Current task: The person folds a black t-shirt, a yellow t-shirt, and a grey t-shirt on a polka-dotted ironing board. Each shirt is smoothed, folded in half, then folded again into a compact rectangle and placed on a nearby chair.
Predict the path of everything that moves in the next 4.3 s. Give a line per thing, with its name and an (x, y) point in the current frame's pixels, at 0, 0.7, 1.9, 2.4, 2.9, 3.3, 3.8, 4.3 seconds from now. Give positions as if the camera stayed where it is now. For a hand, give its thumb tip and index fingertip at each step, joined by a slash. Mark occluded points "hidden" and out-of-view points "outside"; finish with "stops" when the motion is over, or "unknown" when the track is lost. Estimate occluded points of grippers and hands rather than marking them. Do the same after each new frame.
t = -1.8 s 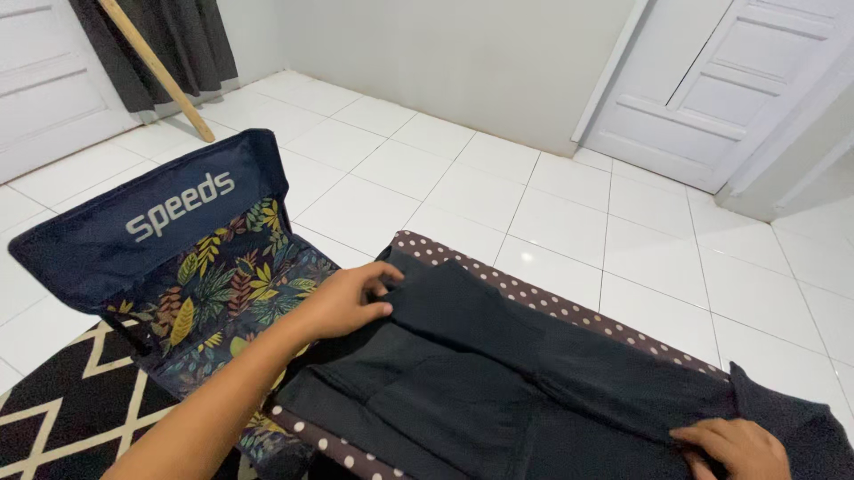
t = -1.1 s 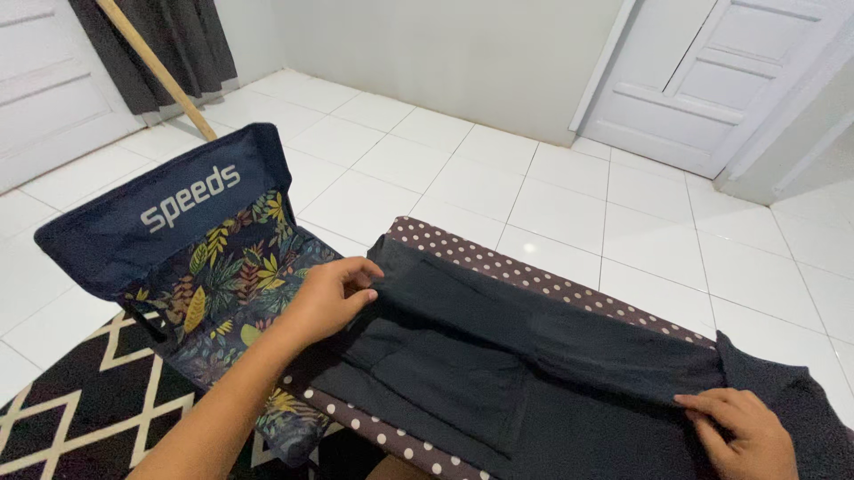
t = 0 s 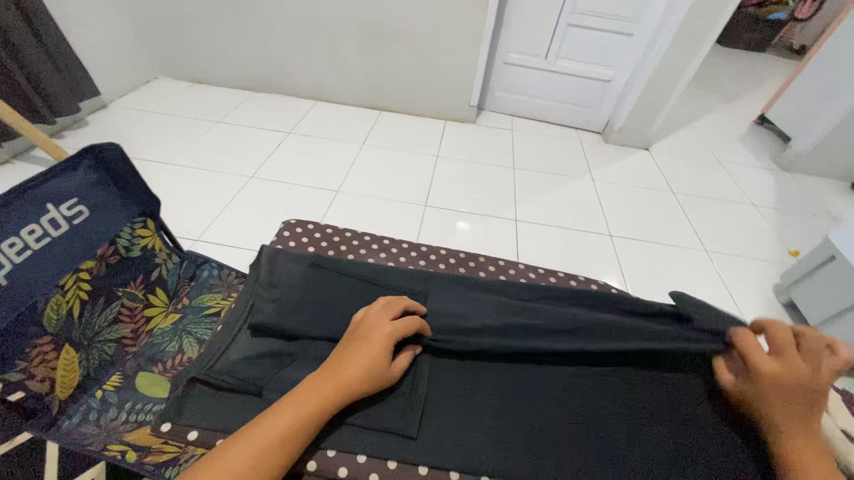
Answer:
black t-shirt: (487, 367) (474, 370) (488, 379) (485, 374) (481, 368) (487, 368) (451, 389) (410, 371)
left hand: (417, 350)/(423, 336) (421, 349)/(426, 339) (423, 355)/(428, 350) (418, 366)/(424, 359) (416, 334)/(388, 285) (421, 334)/(395, 288) (405, 281)/(460, 290) (366, 315)/(389, 291)
right hand: (721, 360)/(732, 342) (665, 310)/(703, 308) (744, 380)/(763, 392) (672, 327)/(689, 305) (704, 340)/(731, 359) (720, 370)/(747, 368) (477, 307)/(491, 261) (559, 287)/(569, 273)

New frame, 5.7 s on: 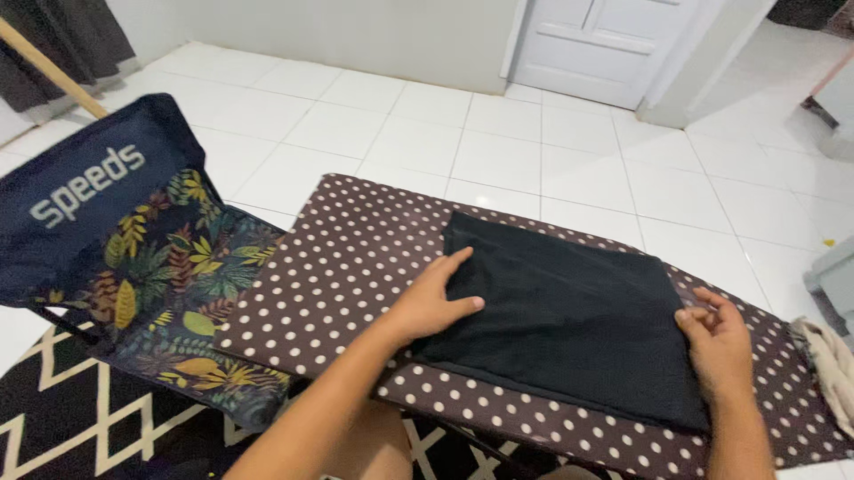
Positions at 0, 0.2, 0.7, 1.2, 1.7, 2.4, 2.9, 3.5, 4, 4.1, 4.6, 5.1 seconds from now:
black t-shirt: (563, 320) (572, 316) (571, 317) (573, 308) (582, 315) (572, 314) (587, 311) (508, 296) (494, 305) (498, 303) (504, 312) (508, 305)
left hand: (478, 308)/(466, 250) (487, 314)/(478, 245) (476, 332)/(462, 249) (462, 320)/(466, 280) (499, 314)/(498, 282) (507, 251)/(480, 215) (561, 362)/(566, 265) (494, 281)/(504, 254) (462, 305)/(476, 241) (459, 316)/(471, 253) (486, 299)/(485, 244) (511, 293)/(478, 248)
right hand: (680, 315)/(690, 295) (711, 313)/(717, 298) (714, 314)/(719, 303) (705, 422)/(698, 404) (694, 329)/(685, 311) (650, 284)/(671, 263) (685, 325)/(672, 306) (499, 258)/(515, 221) (529, 249)/(537, 225) (570, 245)/(578, 226) (570, 264)/(580, 241) (522, 271)/(536, 250)

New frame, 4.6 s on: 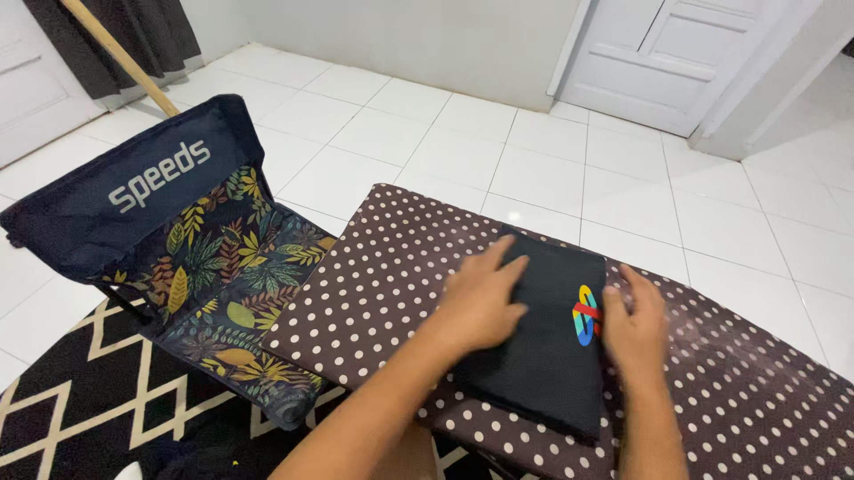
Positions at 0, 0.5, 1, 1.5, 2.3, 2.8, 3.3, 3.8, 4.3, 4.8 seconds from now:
black t-shirt: (536, 336) (542, 330) (546, 330) (549, 327) (596, 271) (542, 268) (564, 307) (559, 315) (555, 317) (538, 313)
left hand: (521, 323)/(522, 265) (546, 318)/(513, 268) (549, 321)/(514, 268) (539, 309)/(516, 266) (568, 262)/(556, 240) (504, 240)/(557, 228) (469, 249)/(504, 242) (542, 307)/(524, 258) (495, 290)/(467, 253) (479, 271)/(489, 275)
right hand: (609, 293)/(621, 269) (557, 295)/(572, 274) (551, 264)/(560, 241) (577, 317)/(614, 295) (602, 249)/(616, 210) (601, 283)/(612, 255) (634, 312)/(679, 280) (561, 316)/(590, 280) (624, 329)/(659, 307) (595, 301)/(598, 294)

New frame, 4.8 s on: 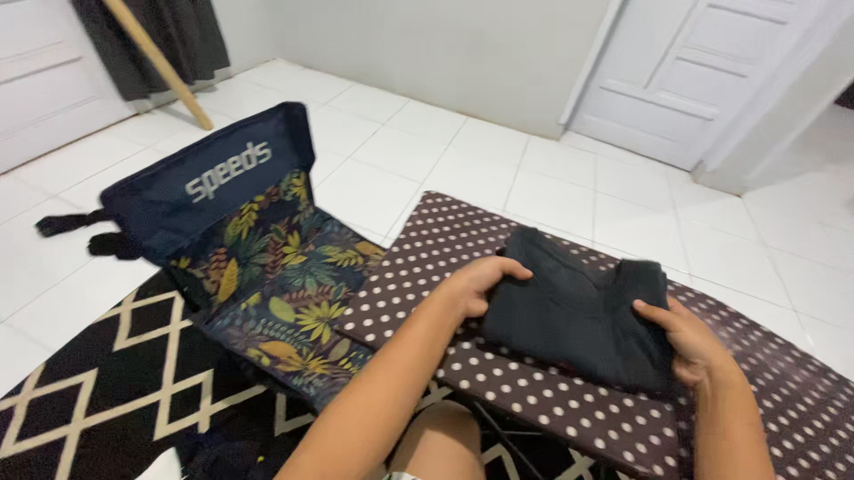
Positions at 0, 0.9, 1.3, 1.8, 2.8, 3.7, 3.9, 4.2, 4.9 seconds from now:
black t-shirt: (580, 313) (244, 261) (310, 265) (316, 300) (301, 312) stops
yellow printed t-shirt: hidden (76, 478) (76, 478) (76, 478) outside outside outside outside (358, 193)
left hand: (526, 272)/(533, 277) (262, 274)/(253, 257) (301, 297)/(292, 283) (303, 338)/(284, 332) outside outside outside (72, 385)/(100, 372) (376, 305)/(335, 228)
right hand: (634, 305)/(633, 301) (363, 248)/(358, 223) (368, 252)/(358, 233) (359, 252)/(355, 229) outside (167, 420)/(153, 410) (206, 353)/(197, 349) (182, 438)/(160, 391) (385, 218)/(379, 171)

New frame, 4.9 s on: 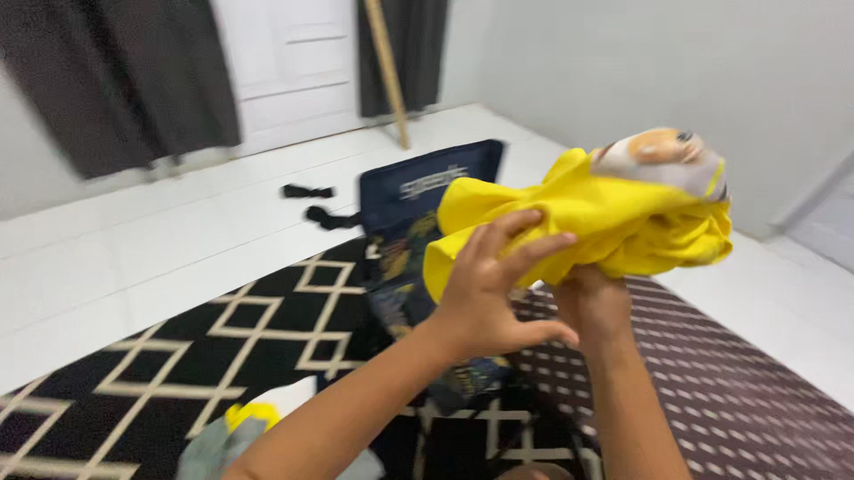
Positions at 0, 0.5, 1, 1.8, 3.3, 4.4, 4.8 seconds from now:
yellow printed t-shirt: (587, 220) outside outside outside outside (795, 455) (782, 409)
left hand: (555, 315)/(549, 243) (719, 197)/(732, 193) outside (841, 268)/(837, 270) (656, 271)/(671, 290) (583, 311)/(571, 295) (633, 222)/(641, 238)
right hand: (569, 253)/(573, 214) outside (819, 466)/outside outside outside outside outside

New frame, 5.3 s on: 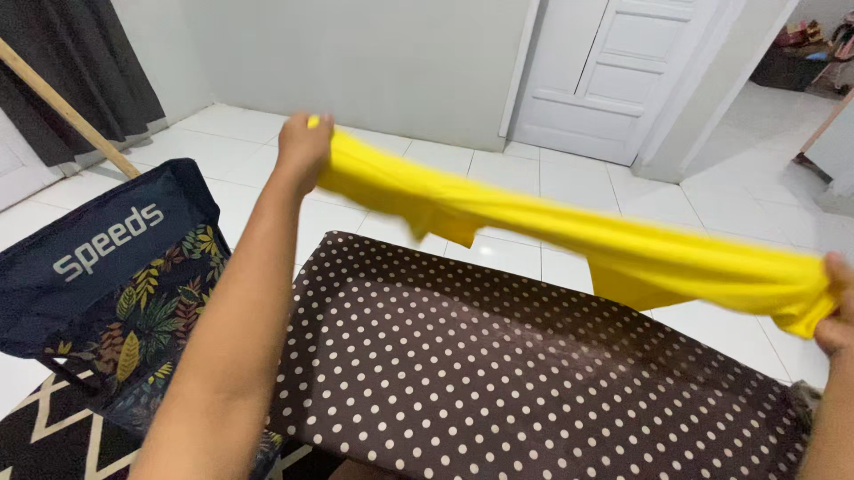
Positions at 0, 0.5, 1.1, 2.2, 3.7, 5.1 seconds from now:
yellow printed t-shirt: (560, 233) (550, 283) (517, 345) (507, 371) (495, 385) (519, 358)
left hand: (331, 117)/(326, 130) (308, 174)/(316, 172) (307, 317)/(301, 301) (294, 306)/(277, 315) (330, 258)/(327, 263) (353, 218)/(345, 223)
right hand: (826, 254)/(802, 257) (831, 318)/(810, 312) (767, 410)/(759, 426) (754, 408)/(777, 430) (534, 290)/(547, 276) (717, 309)/(730, 326)

